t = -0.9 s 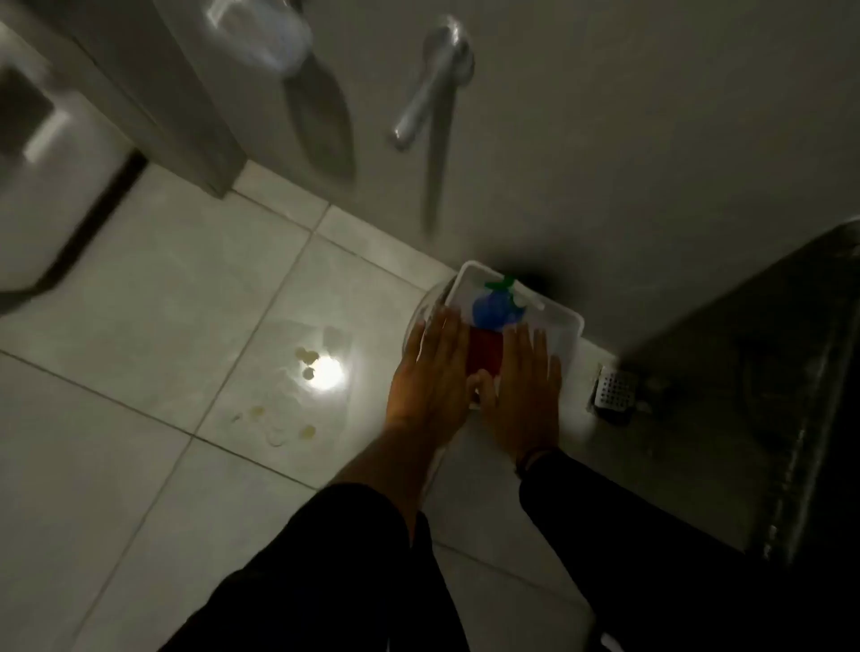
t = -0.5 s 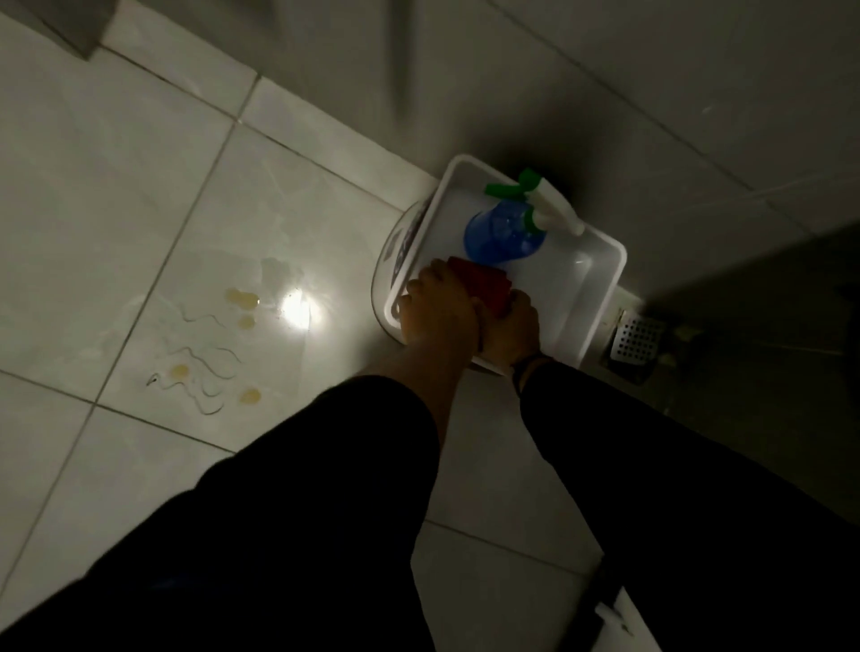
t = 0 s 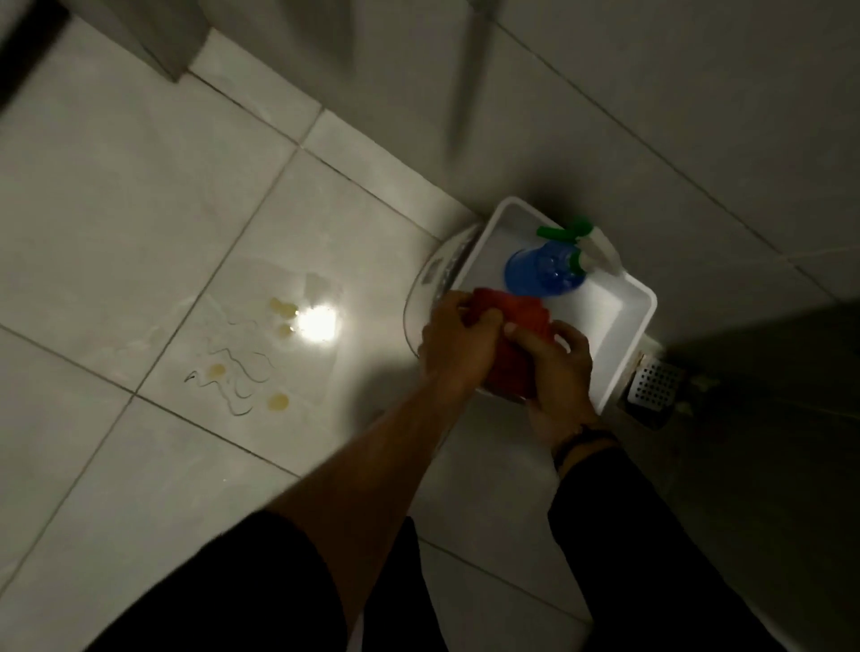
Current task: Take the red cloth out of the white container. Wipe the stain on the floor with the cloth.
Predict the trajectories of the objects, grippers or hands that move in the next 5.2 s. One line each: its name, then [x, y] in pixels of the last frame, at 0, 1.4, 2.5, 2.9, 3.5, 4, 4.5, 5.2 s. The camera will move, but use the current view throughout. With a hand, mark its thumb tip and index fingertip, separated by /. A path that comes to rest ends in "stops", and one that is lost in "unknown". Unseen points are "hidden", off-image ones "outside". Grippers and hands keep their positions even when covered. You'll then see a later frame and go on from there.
red cloth: [511, 339] [227, 445] [257, 329] [230, 327] [229, 328] [155, 354] [180, 411] [220, 305]
left hand: [483, 319]/[472, 302] [199, 458]/[161, 444] stops
right hand: [497, 332]/[524, 316] [234, 449]/[208, 422] [255, 336]/[256, 300] [231, 335]/[226, 298] [223, 339]/[237, 302] [167, 372]/[150, 337] [191, 417]/[154, 395] [212, 316]/[227, 285]

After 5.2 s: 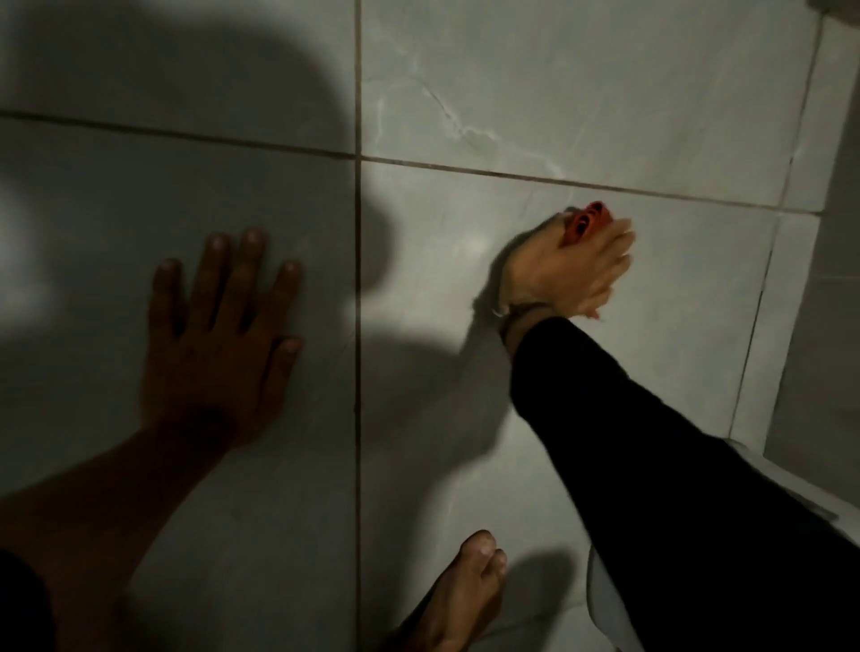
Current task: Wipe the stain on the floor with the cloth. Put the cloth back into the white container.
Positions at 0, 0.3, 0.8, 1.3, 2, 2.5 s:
red cloth: [587, 226] [425, 337] [341, 402] [378, 414] [569, 625] outside
left hand: [286, 337]/[278, 257] [285, 338]/[279, 259] [285, 336]/[276, 257] [284, 336]/[276, 258] [496, 496]/[455, 445] outside
right hand: [550, 217]/[608, 216] [417, 343]/[400, 281] [356, 413]/[342, 357] [354, 423]/[384, 360] outside/[575, 570] outside

